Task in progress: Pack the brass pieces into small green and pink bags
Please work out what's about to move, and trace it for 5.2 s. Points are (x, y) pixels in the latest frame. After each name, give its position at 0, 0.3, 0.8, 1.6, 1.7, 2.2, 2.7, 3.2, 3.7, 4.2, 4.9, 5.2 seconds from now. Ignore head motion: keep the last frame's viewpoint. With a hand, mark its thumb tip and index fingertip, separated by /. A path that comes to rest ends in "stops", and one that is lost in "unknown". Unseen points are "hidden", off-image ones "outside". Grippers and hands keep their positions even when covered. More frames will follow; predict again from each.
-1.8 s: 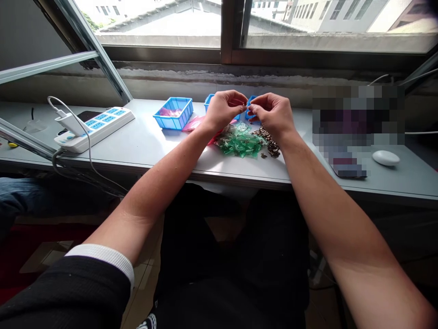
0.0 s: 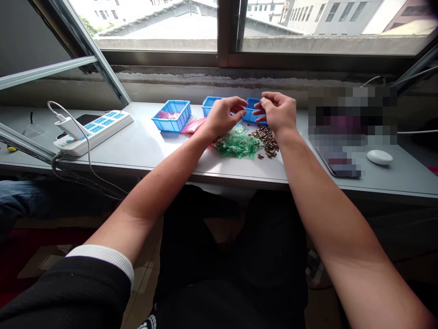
left hand: (245, 116)/(250, 109) (241, 128)/(246, 123) (239, 129)/(246, 126) (242, 124)/(247, 121) (244, 123)/(248, 119) (242, 119)/(246, 118) (241, 118)/(250, 112) (250, 107)/(242, 118) (245, 116)/(247, 113) (241, 117)/(247, 115) (252, 109)/(247, 115) (244, 116)/(247, 113)
right hand: (254, 98)/(256, 98) (254, 105)/(257, 104) (251, 124)/(246, 126) (249, 118)/(247, 117) (246, 116)/(248, 114) (239, 117)/(247, 114) (241, 116)/(246, 114) (239, 112)/(246, 110) (242, 114)/(245, 113) (240, 115)/(246, 114) (242, 115)/(246, 111) (242, 111)/(247, 112)

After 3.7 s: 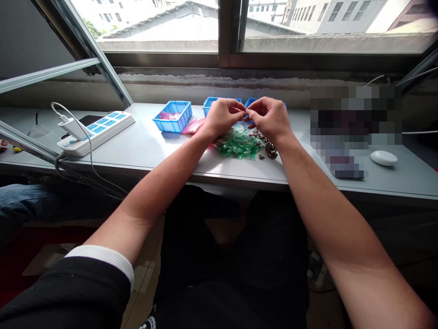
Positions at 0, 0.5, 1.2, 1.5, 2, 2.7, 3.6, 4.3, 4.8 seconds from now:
small green plastic bag: hidden hidden hidden hidden hidden hidden (239, 127) (245, 104) (249, 105)
left hand: (246, 116)/(248, 114) (242, 117)/(248, 115) (252, 109)/(248, 116) (245, 116)/(248, 113) (241, 119)/(249, 108) (244, 118)/(248, 115) (240, 132)/(245, 124) (242, 108)/(246, 91) (236, 110)/(246, 107)
right hand: (243, 114)/(245, 113) (241, 116)/(247, 114) (242, 115)/(247, 111) (242, 111)/(248, 112) (245, 122)/(246, 113) (244, 115)/(248, 114) (259, 97)/(265, 102) (245, 109)/(253, 105) (251, 108)/(251, 107)

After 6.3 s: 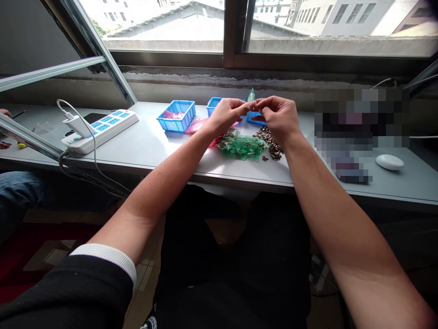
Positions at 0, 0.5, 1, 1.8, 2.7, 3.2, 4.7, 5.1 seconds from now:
small green plastic bag: (251, 98) (231, 92) hidden hidden hidden hidden hidden hidden
small green plastic bag: hidden hidden hidden (253, 106) (248, 102) (251, 102) (256, 106) (234, 89)
left hand: (252, 106)/(250, 114) (229, 94)/(225, 91) unknown
right hand: (252, 104)/(254, 109) (255, 105)/(258, 110) (236, 128)/(235, 125) (249, 109)/(255, 104) (247, 107)/(248, 107) (253, 112)/(255, 106) (262, 110)/(257, 106) (261, 105)/(257, 106)

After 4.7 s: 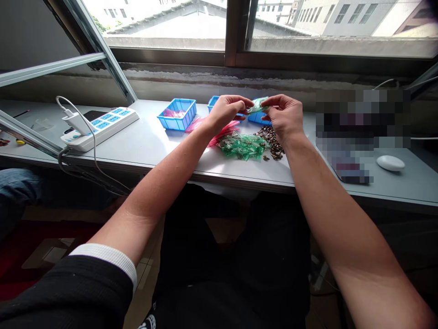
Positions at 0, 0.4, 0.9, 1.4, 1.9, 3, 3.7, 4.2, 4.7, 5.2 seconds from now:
small green plastic bag: (258, 105) (235, 88) hidden hidden hidden hidden hidden hidden hidden hidden
left hand: (245, 109)/(253, 107) (237, 109)/(240, 96) (236, 119)/(236, 109) (240, 113)/(245, 106) (253, 118)/(256, 116) (248, 107)/(251, 102) (252, 109)/(253, 111) (265, 104)/(253, 108) (252, 115)/(254, 102) (248, 117)/(253, 83)
right hand: (263, 109)/(259, 106) (262, 104)/(259, 105) (255, 129)/(256, 127) (259, 124)/(254, 123) (253, 112)/(253, 107) (252, 127)/(247, 125) (251, 111)/(253, 109) (251, 113)/(249, 108) (249, 111)/(249, 107) (249, 117)/(250, 112)

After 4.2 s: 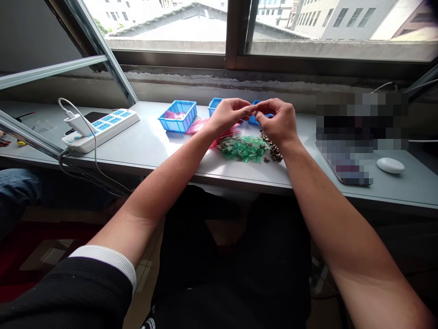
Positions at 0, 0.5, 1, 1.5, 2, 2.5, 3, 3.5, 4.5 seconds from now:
small brass piece: (254, 111) (251, 112) (251, 115) (254, 113) (252, 114) (253, 111) (254, 110) (248, 100) (250, 111)
left hand: (265, 106)/(254, 110) (252, 117)/(254, 105) (248, 119)/(253, 86) (261, 113)/(255, 115) (251, 119)/(254, 105) (254, 109)/(251, 100) (253, 116)/(255, 107) (248, 107)/(249, 101) (256, 118)/(254, 100)

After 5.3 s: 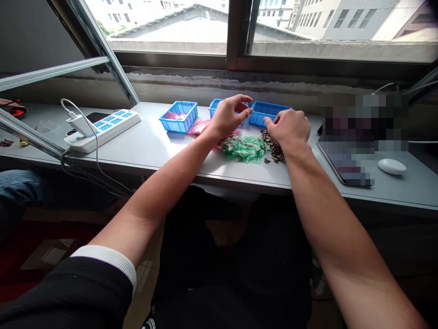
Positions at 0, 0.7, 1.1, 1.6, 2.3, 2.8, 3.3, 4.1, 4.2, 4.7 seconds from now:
right hand: (261, 122)/(271, 126) (257, 134)/(253, 132) (258, 129)/(255, 127) (259, 134)/(252, 134) (252, 132)/(248, 134) (257, 132)/(251, 135) (260, 130)/(256, 134) (251, 112)/(251, 108) (253, 112)/(250, 109) (254, 113)/(253, 112)

